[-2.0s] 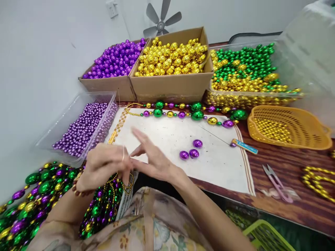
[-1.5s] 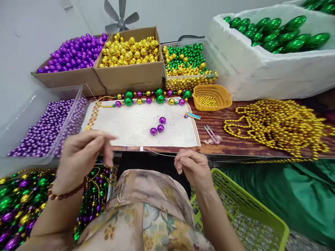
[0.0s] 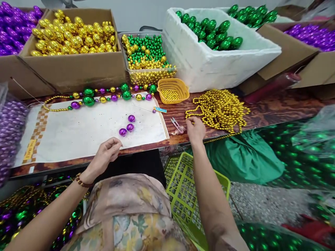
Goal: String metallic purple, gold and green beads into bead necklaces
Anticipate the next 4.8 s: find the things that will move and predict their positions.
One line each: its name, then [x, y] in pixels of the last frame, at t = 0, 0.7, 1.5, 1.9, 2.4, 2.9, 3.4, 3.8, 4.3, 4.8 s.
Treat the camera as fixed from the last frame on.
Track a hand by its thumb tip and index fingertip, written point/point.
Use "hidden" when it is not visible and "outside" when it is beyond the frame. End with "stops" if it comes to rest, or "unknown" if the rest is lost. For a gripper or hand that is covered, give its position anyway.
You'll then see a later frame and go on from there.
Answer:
pink thread snips: [177, 125] [177, 125] [177, 125] [177, 125] [177, 125] [174, 118] [172, 116] stops
long strand of small gold beads: [220, 110] [209, 109] [197, 113] [186, 111] [196, 112] [188, 108] [176, 112] [186, 112] [194, 113] [195, 113]
thin white thread: [141, 142] hidden hidden hidden hidden hidden hidden hidden hidden [146, 135]
left hand: [123, 143]/[120, 148] [131, 138]/[129, 141] [129, 131]/[128, 132] [135, 133]/[135, 133] [132, 134]/[131, 137] [127, 132]/[126, 136] [133, 134]/[132, 137] [136, 135]/[134, 139] [143, 137]/[141, 141] [145, 136]/[144, 137]
right hand: [187, 119]/[185, 120] [218, 88]/[216, 93] [156, 119]/[157, 121] [136, 138]/[137, 140] [158, 127]/[157, 128] [174, 112]/[176, 112] [137, 126]/[140, 131] [138, 128]/[139, 131] [143, 137]/[140, 139] [149, 135]/[146, 134]

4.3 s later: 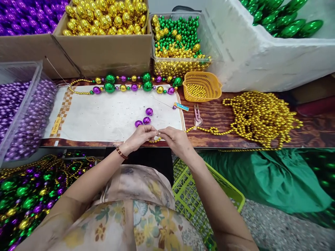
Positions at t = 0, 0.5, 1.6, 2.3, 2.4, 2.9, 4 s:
long strand of small gold beads: [259, 119] [261, 119] [260, 120] [259, 119] [260, 120] [264, 120] [267, 121]
thin white thread: hidden [165, 131] [159, 128] [164, 130] [166, 130] [153, 127] [145, 148]
left hand: [161, 133]/[158, 136] [164, 132]/[161, 133] [159, 130]/[158, 133] [164, 130]/[160, 136] [165, 131]/[161, 137] [154, 123]/[152, 128] [143, 144]/[137, 149]
right hand: [161, 133]/[157, 135] [168, 133]/[165, 130] [162, 129]/[157, 131] [172, 120]/[174, 126] [173, 119]/[176, 125] [150, 136]/[148, 132] [198, 139]/[198, 141]

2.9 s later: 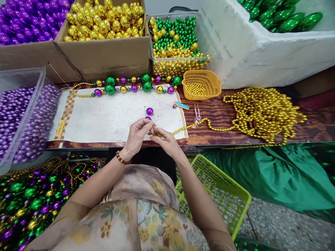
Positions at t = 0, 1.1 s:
thin white thread: [154, 126] [147, 147]
left hand: [154, 122]/[153, 127] [145, 143]/[138, 148]
right hand: [151, 136]/[149, 132] [200, 137]/[199, 139]

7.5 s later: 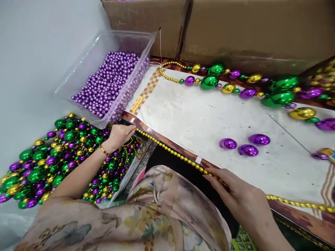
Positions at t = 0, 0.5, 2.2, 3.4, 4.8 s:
long strand of small gold beads: [196, 166] [191, 158] outside outside outside
short strand of small gold beads: hidden hidden hidden [198, 134] [173, 85]
thin white thread: [148, 120] [168, 105] [165, 104] [213, 164] outside
left hand: [134, 129]/[133, 131] [131, 123]/[131, 125] [141, 117]/[140, 115] [230, 162]/[218, 166] [180, 125]/[177, 126]
right hand: [211, 175]/[207, 170] [197, 159]/[195, 157] [225, 168]/[220, 167] unknown

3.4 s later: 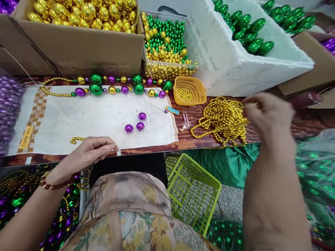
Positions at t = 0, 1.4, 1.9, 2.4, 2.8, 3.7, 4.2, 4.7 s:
pink thread snips: [185, 119] [185, 119] [185, 119] [185, 119] [185, 119] [208, 95] [187, 127] [184, 139]
short strand of small gold beads: [77, 139] [42, 105] [31, 107] [29, 111] [28, 114] stops
thin white thread: [119, 150] [183, 111] [177, 117] [172, 108] [165, 96] [138, 113] [135, 113] [133, 111]
left hand: [114, 145]/[115, 152] [83, 135]/[85, 136] [25, 119]/[24, 126] [85, 104]/[76, 88] [166, 97]/[159, 105] [138, 111]/[135, 114] [135, 110]/[131, 114] [134, 108]/[130, 111]

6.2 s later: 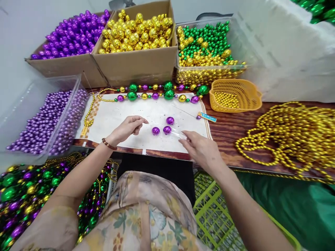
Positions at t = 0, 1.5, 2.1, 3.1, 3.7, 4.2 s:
pink thread snips: [178, 135] [158, 125] [188, 124] stops
thin white thread: [148, 129] hidden hidden [114, 125] [109, 125] [125, 134]
left hand: [146, 120]/[147, 124] [124, 131]/[124, 124] [119, 123]/[118, 117] [94, 122]/[95, 117] [86, 114]/[86, 110] [122, 130]/[127, 121]
right hand: [181, 139]/[180, 132] [159, 127]/[159, 121] [164, 127]/[163, 128] [136, 122]/[135, 123] [101, 162]/[97, 162] [127, 132]/[126, 132]

